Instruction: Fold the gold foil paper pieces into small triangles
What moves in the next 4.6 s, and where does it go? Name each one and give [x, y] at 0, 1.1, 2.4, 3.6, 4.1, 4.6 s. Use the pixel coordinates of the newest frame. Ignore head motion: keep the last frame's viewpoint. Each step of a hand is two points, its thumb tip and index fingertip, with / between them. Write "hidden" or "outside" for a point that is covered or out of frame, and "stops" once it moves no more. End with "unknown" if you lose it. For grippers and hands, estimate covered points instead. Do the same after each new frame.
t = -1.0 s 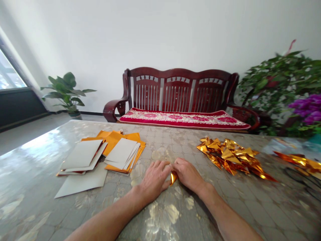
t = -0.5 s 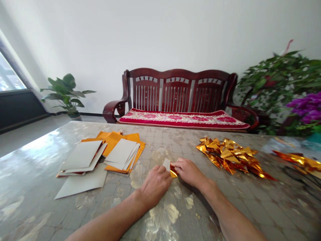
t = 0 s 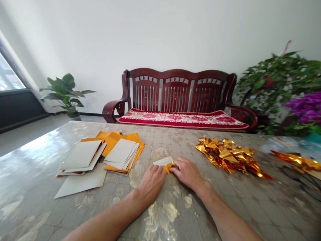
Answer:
gold foil paper piece: [166, 165] [166, 165] [167, 171] [168, 174] stops
left hand: [162, 176]/[164, 176] [170, 181]/[170, 170] [165, 172]/[160, 165] [161, 169]/[160, 172] [164, 173]/[160, 176] [163, 172]/[160, 170]

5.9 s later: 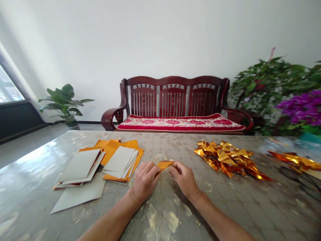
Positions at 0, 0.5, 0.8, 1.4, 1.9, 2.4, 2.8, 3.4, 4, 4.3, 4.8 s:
gold foil paper piece: [165, 165] [168, 174] [166, 182] [166, 182] [164, 170] [163, 169] [165, 170] [166, 172] stops
left hand: [159, 169]/[159, 174] [161, 170]/[165, 172] [164, 165]/[161, 172] [162, 171]/[162, 174] [160, 164]/[155, 168] [158, 163]/[154, 168] [161, 167]/[156, 168] [159, 172]/[164, 172] [159, 174]/[166, 173] [158, 174]/[165, 175] [159, 172]/[163, 176]
right hand: [170, 166]/[171, 171] [170, 167]/[172, 175] [165, 174]/[168, 182] [166, 175]/[168, 181] [174, 162]/[170, 163] [171, 170]/[168, 164] [173, 168]/[171, 167] [173, 170]/[169, 169] [173, 173]/[168, 172] [174, 172]/[167, 171] [172, 176]/[168, 177]

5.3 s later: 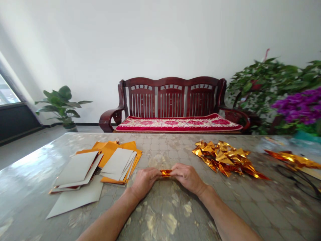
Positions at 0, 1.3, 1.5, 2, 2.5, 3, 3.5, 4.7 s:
left hand: [160, 175]/[163, 178] [160, 175]/[165, 175] [160, 174]/[164, 175] [159, 173]/[163, 174] [160, 174]/[164, 175] [158, 175]/[162, 176] [159, 177]/[162, 180] [160, 173]/[165, 171]
right hand: [172, 174]/[168, 176] [169, 175]/[164, 176] [169, 174]/[164, 175] [168, 174]/[163, 173] [168, 173]/[163, 173] [168, 173]/[162, 173] [165, 175]/[159, 175] [169, 174]/[161, 172]

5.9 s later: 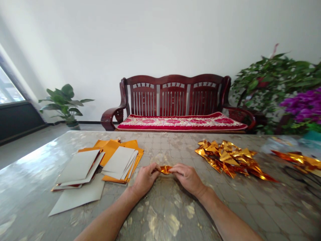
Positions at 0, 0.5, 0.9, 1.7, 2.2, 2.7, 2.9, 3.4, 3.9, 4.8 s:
gold foil paper piece: [165, 169] [166, 171] [165, 172] [167, 173] [168, 175] [166, 170] [166, 170] stops
left hand: [158, 172]/[160, 173] [157, 173]/[160, 176] [158, 174]/[161, 176] [158, 174]/[163, 176] [161, 175]/[165, 178] [157, 171]/[161, 173] [157, 172]/[161, 173] [162, 174]/[165, 175] [162, 174]/[166, 175] [162, 175]/[166, 179]
right hand: [174, 172]/[167, 172] [174, 171]/[169, 174] [172, 172]/[168, 175] [171, 171]/[169, 164] [171, 171]/[170, 174] [181, 175]/[173, 170] [178, 172]/[170, 173] [173, 172]/[167, 173] [171, 173]/[165, 173] [170, 174]/[163, 173]

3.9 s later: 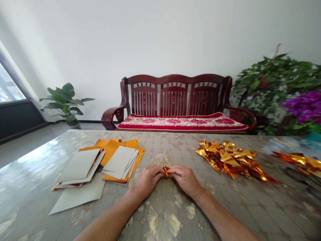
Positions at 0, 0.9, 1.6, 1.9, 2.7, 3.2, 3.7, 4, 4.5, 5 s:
left hand: [163, 173]/[166, 175] [163, 175]/[166, 179] [161, 170]/[165, 173] [158, 170]/[161, 173] [156, 170]/[160, 172] [160, 167]/[160, 173] [158, 168]/[159, 165] stops

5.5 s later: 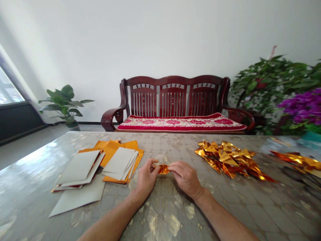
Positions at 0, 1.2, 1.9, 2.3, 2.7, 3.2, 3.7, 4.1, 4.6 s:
gold foil paper piece: [163, 169] [197, 148] hidden hidden hidden hidden hidden hidden hidden
pile of folded gold foil triangles: [228, 159] [228, 159] [228, 159] [235, 159] [236, 159] [252, 164] [248, 164] stops
left hand: [158, 167]/[158, 163] [156, 169]/[160, 168] [157, 170]/[162, 170] [156, 171]/[162, 171] [157, 171]/[163, 171] [157, 171]/[163, 171] [148, 159]/[152, 158] [128, 163]/[128, 155] [124, 163]/[125, 160]
right hand: [172, 170]/[167, 170] [204, 152]/[201, 152] [237, 154]/[234, 151] [195, 156]/[190, 150] [198, 155]/[195, 152] [216, 155]/[213, 153] [185, 162]/[183, 156] stops

